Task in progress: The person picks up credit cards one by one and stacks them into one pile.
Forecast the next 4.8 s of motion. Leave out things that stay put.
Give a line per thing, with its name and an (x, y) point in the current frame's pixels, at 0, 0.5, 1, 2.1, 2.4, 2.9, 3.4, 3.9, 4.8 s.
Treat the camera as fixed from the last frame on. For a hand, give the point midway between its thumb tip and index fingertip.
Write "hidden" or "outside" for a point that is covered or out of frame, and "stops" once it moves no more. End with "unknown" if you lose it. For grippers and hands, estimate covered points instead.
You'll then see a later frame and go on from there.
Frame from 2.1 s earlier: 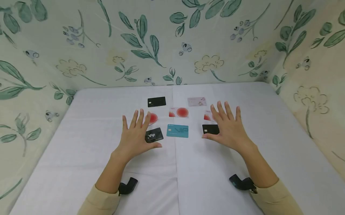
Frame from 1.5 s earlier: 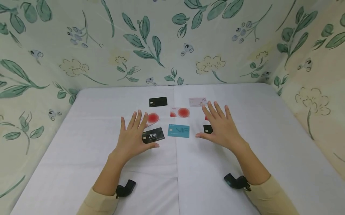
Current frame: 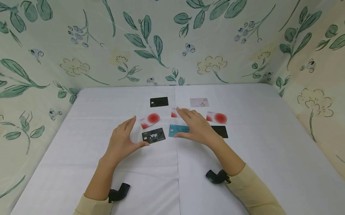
left hand: (144, 132) (145, 135) (145, 137) (147, 139) (146, 140) (147, 139) (146, 138) (147, 137) (151, 144)
right hand: (178, 123) (171, 127) (165, 131) (163, 134) (163, 134) (163, 134) (163, 133) (163, 134) (168, 142)

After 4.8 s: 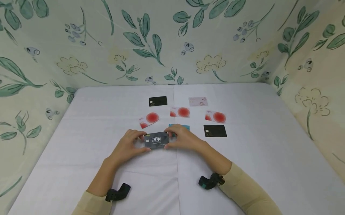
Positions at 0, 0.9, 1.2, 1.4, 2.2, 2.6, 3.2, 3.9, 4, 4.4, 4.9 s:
black card with white Vip lettering: (157, 140) (169, 142) (172, 143) (177, 145) (180, 150) stops
left hand: (151, 143) (162, 145) (166, 146) (170, 147) (173, 153) (174, 153) (175, 153) (173, 152) (173, 152) (172, 145) (172, 137)
right hand: (167, 141) (180, 144) (184, 146) (189, 147) (192, 152) (191, 153) (192, 153) (192, 152) (192, 152) (192, 145) (193, 135)

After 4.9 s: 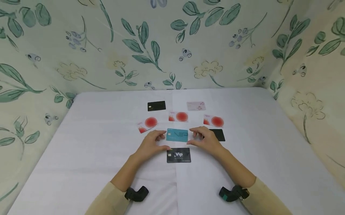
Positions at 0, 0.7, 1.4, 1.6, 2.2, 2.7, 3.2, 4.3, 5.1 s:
teal VIP card: (177, 135) (177, 135) (178, 134) (177, 135) (178, 134) (177, 133) (178, 134) (179, 141) (181, 148)
left hand: (170, 140) (172, 135) (172, 135) (172, 134) (172, 134) (172, 134) (173, 135) (173, 144) (173, 151)
right hand: (191, 138) (189, 137) (189, 137) (188, 136) (188, 135) (187, 135) (188, 136) (190, 143) (193, 151)

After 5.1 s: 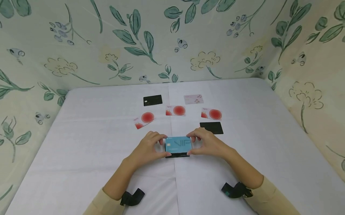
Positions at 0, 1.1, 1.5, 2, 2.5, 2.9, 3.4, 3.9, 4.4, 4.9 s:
left hand: (171, 148) (170, 152) (170, 153) (170, 153) (170, 153) (170, 151) (170, 147) (172, 142) (180, 138) (189, 131)
right hand: (191, 146) (189, 152) (189, 152) (189, 152) (189, 152) (189, 151) (190, 147) (195, 140) (200, 136) (207, 129)

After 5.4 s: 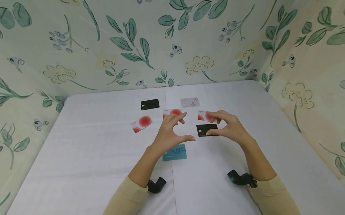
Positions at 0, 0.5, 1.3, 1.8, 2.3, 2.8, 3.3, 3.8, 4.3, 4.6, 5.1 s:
black card with chip and gold lettering: (208, 130) (208, 130) (208, 130) (208, 130) (208, 130) (207, 130) (208, 130) (209, 130) (208, 129) (206, 129) (200, 128)
left hand: (193, 126) (203, 124) (209, 124) (205, 126) (204, 130) (204, 130) (204, 130) (203, 130) (203, 129) (202, 129) (196, 128)
right hand: (211, 125) (218, 122) (222, 121) (220, 124) (219, 129) (219, 130) (219, 130) (219, 130) (218, 130) (216, 130) (211, 130)

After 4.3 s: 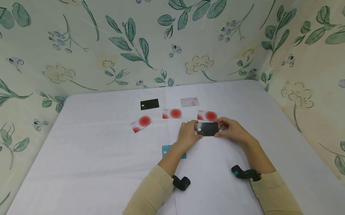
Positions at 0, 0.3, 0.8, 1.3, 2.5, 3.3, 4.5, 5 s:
black card with chip and gold lettering: (208, 129) (206, 129) (200, 128) (192, 129) (178, 136) (174, 146) (172, 151) (172, 151)
left hand: (202, 129) (201, 128) (195, 128) (188, 129) (173, 138) (169, 149) (167, 155) (167, 155)
right hand: (217, 130) (216, 130) (210, 130) (203, 132) (189, 139) (187, 148) (184, 155) (183, 155)

